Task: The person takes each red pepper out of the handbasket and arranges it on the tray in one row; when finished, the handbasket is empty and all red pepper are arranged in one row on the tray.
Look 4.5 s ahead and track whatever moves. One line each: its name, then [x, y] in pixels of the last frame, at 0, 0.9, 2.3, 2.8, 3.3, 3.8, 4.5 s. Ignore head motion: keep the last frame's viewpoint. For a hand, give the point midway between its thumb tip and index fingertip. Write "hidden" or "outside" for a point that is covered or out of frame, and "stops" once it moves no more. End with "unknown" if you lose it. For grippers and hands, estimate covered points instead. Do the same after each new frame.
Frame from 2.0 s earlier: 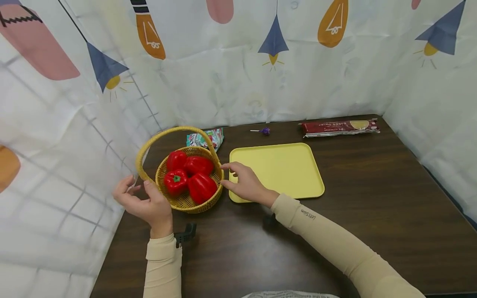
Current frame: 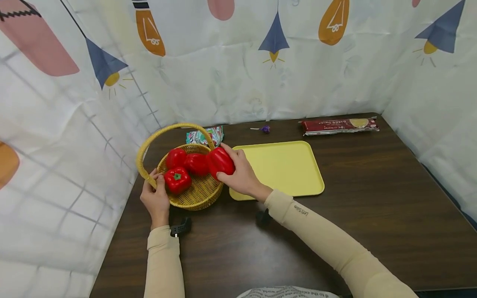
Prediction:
red bell pepper: [220, 163] [247, 159] [241, 156] [238, 155] stops
right hand: [211, 159] [240, 157] [232, 155] [229, 151] [228, 151] [229, 154] [231, 147]

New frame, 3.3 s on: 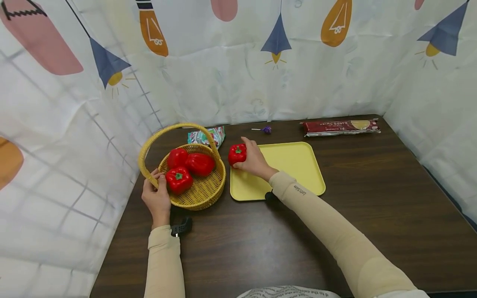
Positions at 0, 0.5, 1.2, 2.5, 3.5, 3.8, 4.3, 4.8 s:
red bell pepper: [179, 180] [179, 180] [179, 180] [179, 180] [176, 182] [177, 182] [186, 178] [197, 174]
left hand: [152, 175] [153, 174] [153, 174] [143, 177] stops
right hand: [229, 151] [230, 155] [233, 147] [181, 173] [170, 181] [171, 183] [180, 177] [191, 172]

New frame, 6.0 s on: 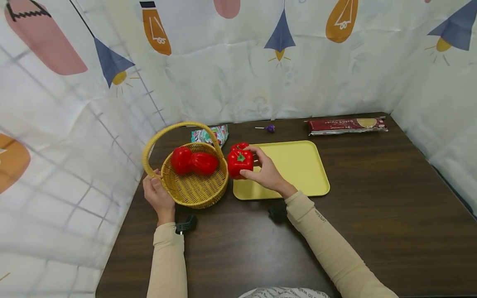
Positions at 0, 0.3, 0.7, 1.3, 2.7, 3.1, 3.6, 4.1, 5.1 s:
red bell pepper: [241, 163] [252, 157] [264, 151] [266, 153] [263, 155] stops
right hand: [235, 161] [247, 154] [260, 148] [263, 149] [259, 151] [260, 151] [259, 141] [211, 171] [193, 164]

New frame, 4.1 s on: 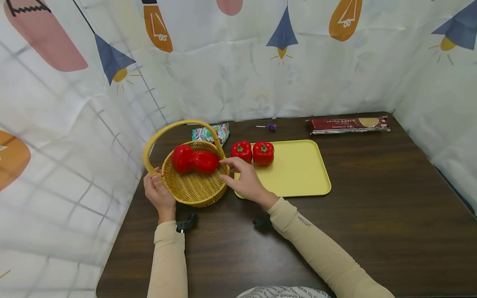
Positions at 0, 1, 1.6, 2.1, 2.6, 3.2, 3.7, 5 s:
red bell pepper: [205, 161] [203, 161] [200, 162] [197, 165] [196, 166] [210, 165] [227, 163] [276, 142]
right hand: [212, 170] [194, 163] [195, 162] [192, 167] [190, 166] [203, 162] [220, 160] [272, 134]

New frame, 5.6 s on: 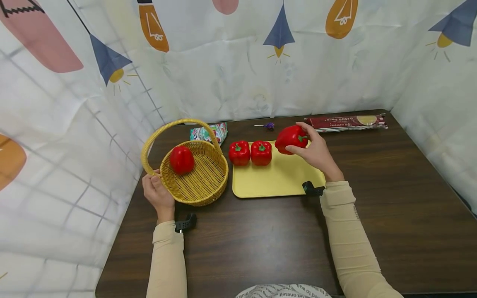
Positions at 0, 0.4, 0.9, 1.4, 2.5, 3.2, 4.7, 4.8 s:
red bell pepper: [291, 140] [293, 147] [293, 150] [290, 152] [284, 151] stops
right hand: [286, 134] [287, 142] [285, 148] [282, 147] [278, 149] [280, 147] [204, 180] [201, 181]

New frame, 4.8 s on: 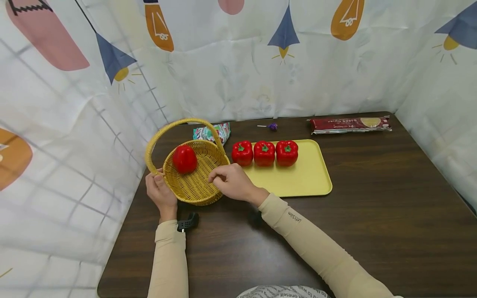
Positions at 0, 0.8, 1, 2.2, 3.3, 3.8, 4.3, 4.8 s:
red bell pepper: [185, 159] [185, 159] [185, 159] [183, 158] [178, 164] [180, 164] [202, 162] [229, 164]
right hand: [204, 180] [187, 171] [184, 165] [176, 162] [173, 166] [175, 163] [196, 159] [221, 160]

